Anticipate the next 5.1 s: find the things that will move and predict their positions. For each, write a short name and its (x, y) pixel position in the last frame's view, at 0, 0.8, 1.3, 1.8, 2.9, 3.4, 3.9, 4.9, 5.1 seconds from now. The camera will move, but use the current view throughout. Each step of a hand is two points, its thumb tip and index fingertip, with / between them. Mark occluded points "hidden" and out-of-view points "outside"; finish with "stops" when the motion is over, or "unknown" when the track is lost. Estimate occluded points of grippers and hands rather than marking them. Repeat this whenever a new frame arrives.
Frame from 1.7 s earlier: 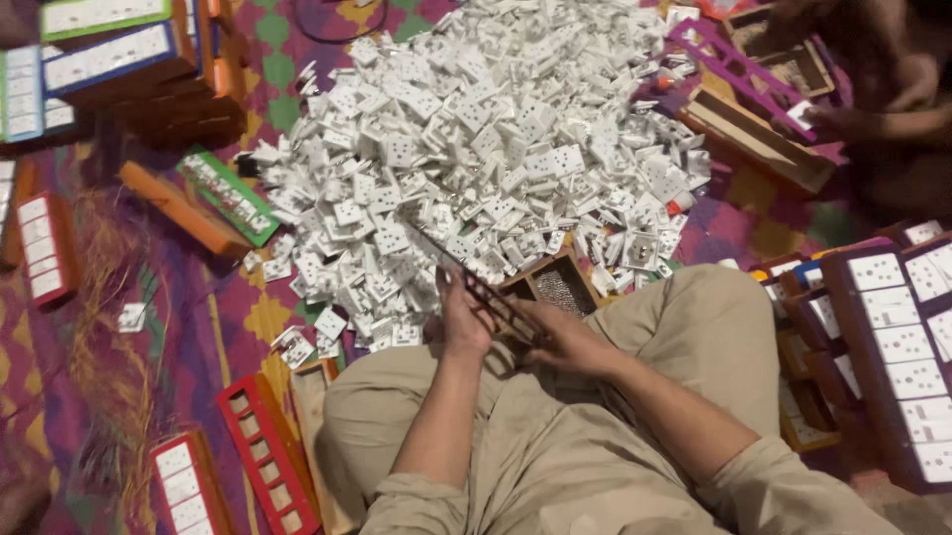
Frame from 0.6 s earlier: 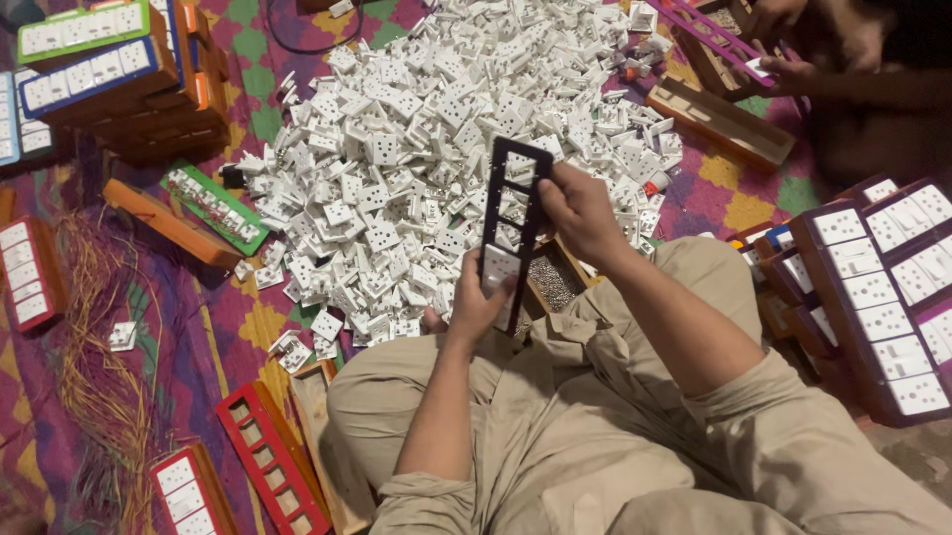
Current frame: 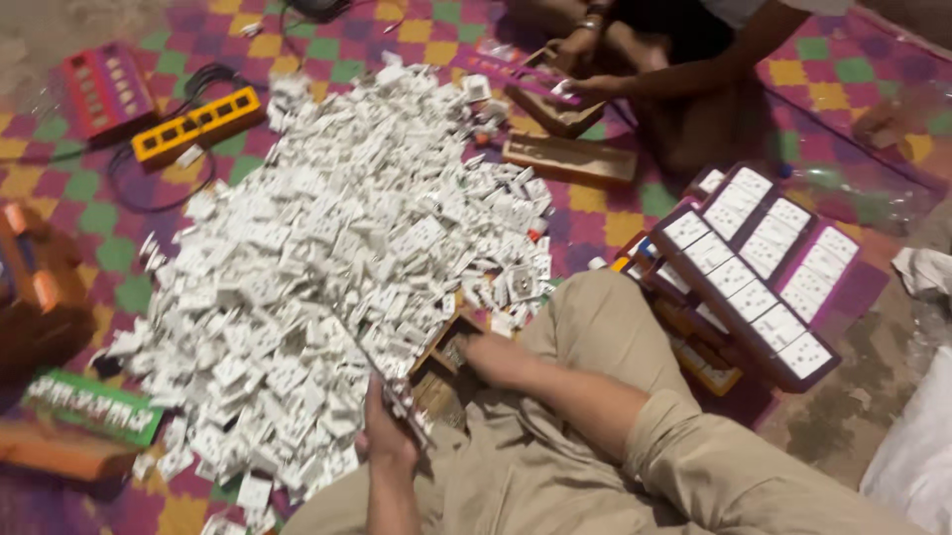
dark purple switchboard faceplate: (384, 379) (392, 368) (388, 359) (384, 362) (423, 345) (425, 342) (427, 345) (405, 327) (366, 336)
left hand: (369, 376)/(395, 378) (384, 374)/(410, 395) (385, 373)/(413, 394) (377, 374)/(407, 376) (415, 358)/(434, 354) (419, 355)/(439, 354) (417, 359)/(442, 355) (423, 380)/(364, 352) (405, 373)/(335, 361)
right hand: (471, 361)/(466, 351) (466, 369)/(468, 365) (462, 374)/(463, 372) (451, 364)/(451, 356) (430, 358)/(429, 348) (443, 343)/(439, 331) (446, 358)/(446, 341) (444, 352)/(436, 341) (493, 305)/(482, 288)

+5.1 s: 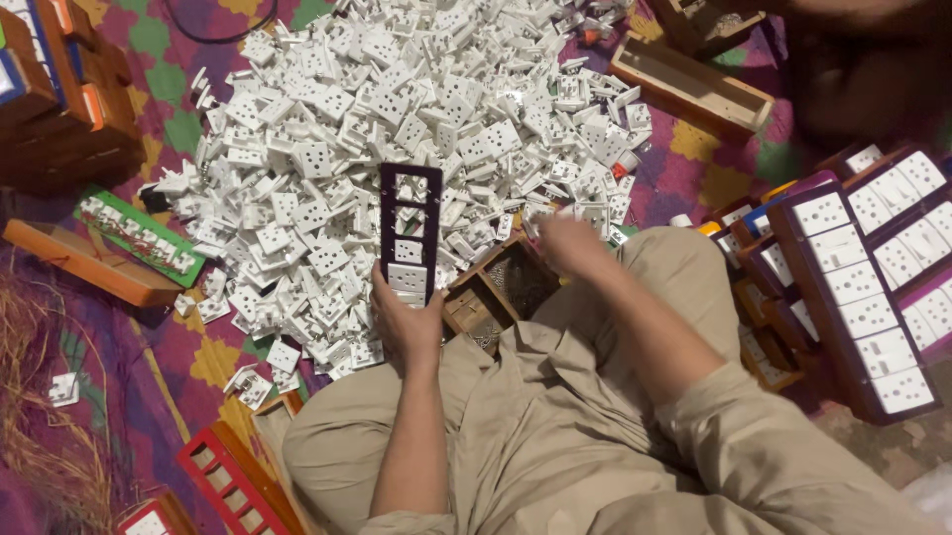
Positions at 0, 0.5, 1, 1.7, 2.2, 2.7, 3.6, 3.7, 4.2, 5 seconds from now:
dark purple switchboard faceplate: (409, 245) (431, 243) (471, 249) (471, 277) (448, 283) (388, 313) (387, 308) (392, 309) (402, 310) (404, 310)
white socket module: hidden hidden (505, 267) (489, 266) (490, 283) (388, 312) (395, 307) (403, 310) (414, 310) (418, 311)
left hand: (440, 293)/(373, 263) (446, 297)/(385, 258) (467, 303)/(424, 258) (473, 317)/(447, 259) (393, 331)/(335, 289) (315, 326)/(348, 287) (321, 312)/(357, 275) (325, 310)/(362, 273) (335, 308)/(375, 273) (330, 311)/(376, 271)
right hand: (545, 246)/(537, 225) (550, 214)/(549, 210) (521, 259)/(510, 250) (522, 275)/(486, 219) (536, 318)/(533, 254) (526, 386)/(533, 355) (450, 336)/(428, 320) (451, 338)/(431, 327) (459, 351)/(433, 340) (501, 267)/(497, 259)

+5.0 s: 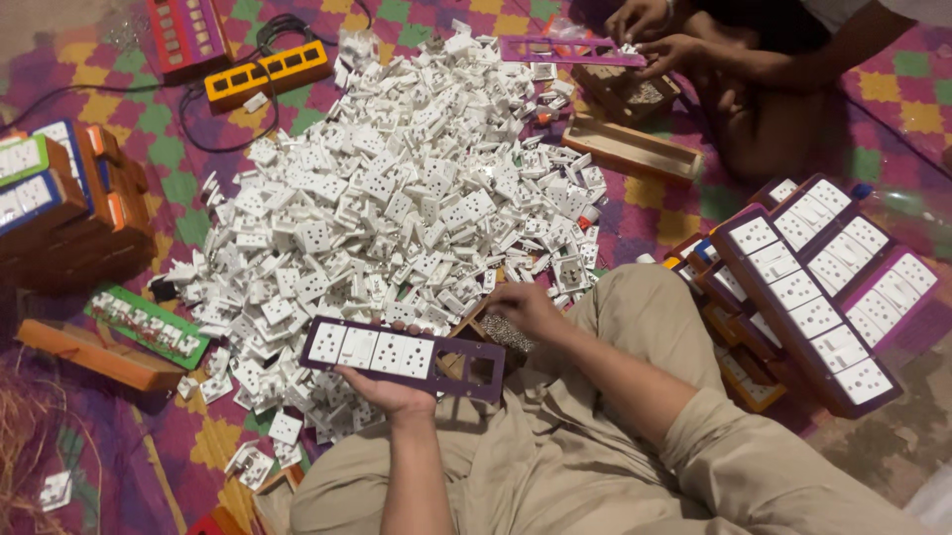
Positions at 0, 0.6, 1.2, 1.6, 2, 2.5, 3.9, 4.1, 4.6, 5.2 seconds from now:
dark purple switchboard faceplate: (403, 358) (413, 345) (422, 342) (417, 356) stops
white socket module: (416, 358) (439, 350) (451, 355) (443, 365) (441, 371) (440, 368) (423, 362) stops
left hand: (332, 365)/(374, 324) (349, 358)/(399, 304) (369, 349)/(416, 306) (355, 365)/(398, 318) (355, 373)/(389, 325) (355, 372)/(392, 325) (336, 373)/(382, 327) (339, 371)/(385, 325) (342, 368)/(389, 325) (345, 366)/(394, 324)
right hand: (492, 311)/(486, 304) (466, 346)/(467, 335) (465, 341)/(460, 337) (458, 369)/(447, 346) (463, 384)/(447, 354) (463, 382)/(448, 355) (468, 388)/(448, 372) (467, 389)/(442, 368) (466, 391)/(435, 365) (475, 390)/(457, 372)

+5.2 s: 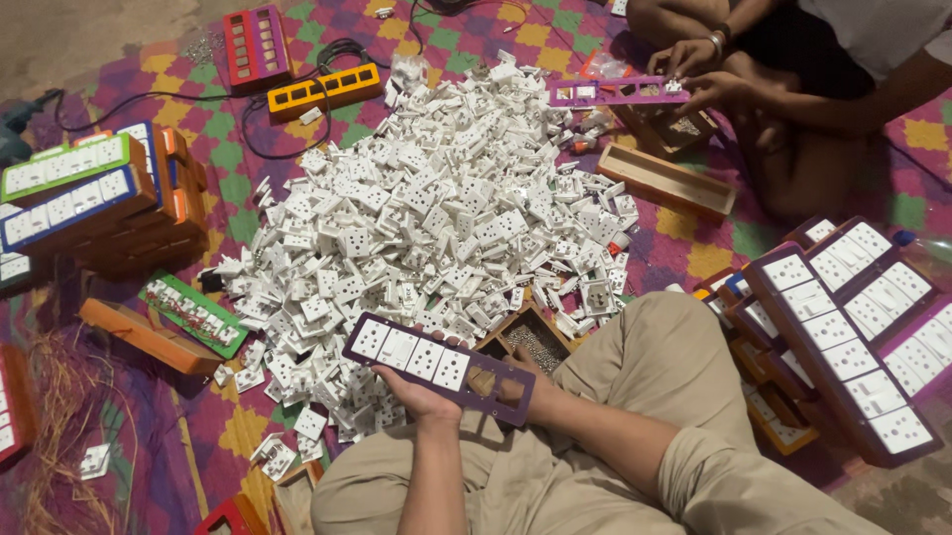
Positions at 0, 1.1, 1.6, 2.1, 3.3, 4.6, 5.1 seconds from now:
dark purple switchboard faceplate: (439, 369) (448, 352) (430, 349) (435, 338) (441, 346) (445, 316) (453, 314)
white socket module: (451, 370) (469, 347) (460, 352) (456, 341) (471, 352) (471, 327) (472, 328)
left hand: (370, 367)/(419, 331) (388, 354)/(430, 311) (375, 361)/(420, 309) (386, 351)/(416, 302) (393, 359)/(434, 314) (388, 326)/(435, 284) (389, 320)/(443, 289)
right hand: (492, 404)/(475, 384) (507, 357)/(501, 350) (487, 374)/(481, 367) (472, 366)/(466, 363) (492, 398)/(470, 362) (494, 349)/(476, 328) (500, 357)/(483, 321)

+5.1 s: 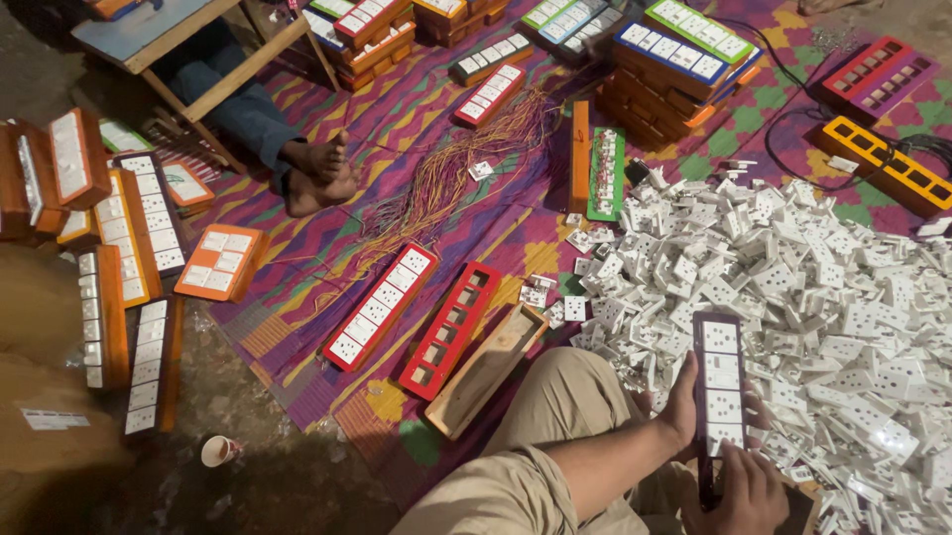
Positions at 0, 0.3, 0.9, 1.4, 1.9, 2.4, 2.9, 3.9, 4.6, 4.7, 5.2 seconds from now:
dark purple switchboard faceplate: (721, 407) (719, 406) (720, 409) (721, 403) (684, 426) (714, 410) (686, 399) (761, 412) (744, 437) (750, 439) (760, 438)
white socket module: (726, 438) (722, 435) (722, 439) (723, 436) (683, 451) (702, 433) hidden hidden hidden hidden hidden
left hand: (684, 342)/(754, 389) (680, 343)/(753, 382) (680, 347)/(757, 388) (684, 345)/(761, 387) (654, 356)/(723, 391) (698, 443)/(703, 404) (679, 411)/(690, 390) (741, 435)/(750, 408) (746, 431)/(759, 414) (748, 435)/(761, 417) (751, 447)/(762, 428)
right hand: (688, 474)/(726, 443) (687, 468)/(718, 440) (684, 466)/(714, 441) (688, 477)/(729, 446) (691, 516)/(698, 486) (699, 499)/(717, 482) (728, 525)/(723, 520) (743, 522)/(733, 523) (726, 497)/(730, 496) (729, 497)/(733, 500) (757, 490)/(763, 481)

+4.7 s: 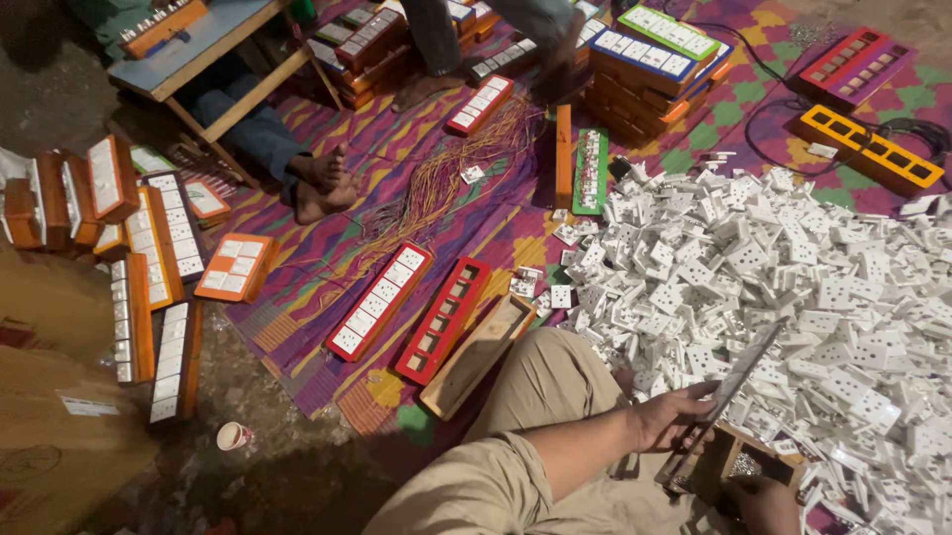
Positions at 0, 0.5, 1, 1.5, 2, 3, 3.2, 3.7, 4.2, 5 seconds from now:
dark purple switchboard faceplate: (724, 404) (733, 403) (705, 406) (692, 412) (610, 383) (640, 365) (626, 372) (630, 377) (647, 386) (619, 380)
left hand: (721, 399)/(736, 385) (723, 409)/(738, 395) (690, 422)/(704, 413) (678, 415)/(695, 400) (619, 387)/(633, 379) (625, 361)/(651, 366) (619, 367)/(642, 373) (625, 372)/(647, 375) (637, 384)/(658, 383) (625, 371)/(646, 373)
right hand: (710, 464)/(715, 468) (737, 456)/(744, 448) (714, 451)/(721, 441) (701, 436)/(711, 428) (654, 421)/(668, 410) outside (693, 465)/(730, 446) outside unknown

